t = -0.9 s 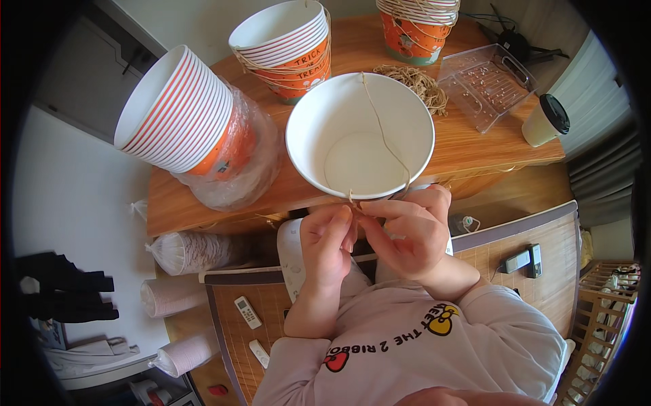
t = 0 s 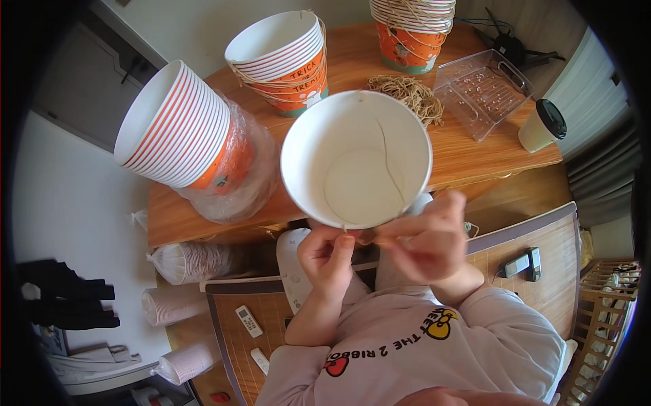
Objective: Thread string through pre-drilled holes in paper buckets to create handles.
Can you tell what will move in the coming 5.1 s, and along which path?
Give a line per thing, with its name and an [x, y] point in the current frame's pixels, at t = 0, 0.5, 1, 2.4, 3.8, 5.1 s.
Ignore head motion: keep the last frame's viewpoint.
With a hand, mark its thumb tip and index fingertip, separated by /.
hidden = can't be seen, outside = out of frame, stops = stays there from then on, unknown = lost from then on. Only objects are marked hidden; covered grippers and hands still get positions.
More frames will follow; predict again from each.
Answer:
orange paper bucket with white interior: [357, 162] [379, 206] [369, 263] [353, 325] stops
tan string handle: [388, 167] [420, 211] [437, 253] [392, 296] [400, 306] [403, 308]
left hand: [344, 234]/[351, 234] [398, 287]/[388, 285] [379, 363]/[377, 348] [342, 301]/[341, 285] [343, 291]/[351, 281] [341, 279]/[339, 278]
right hand: [388, 232]/[412, 241] [407, 153]/[423, 144] [420, 198]/[416, 200] [365, 284]/[362, 274] [356, 283]/[355, 278] [358, 280]/[357, 270]

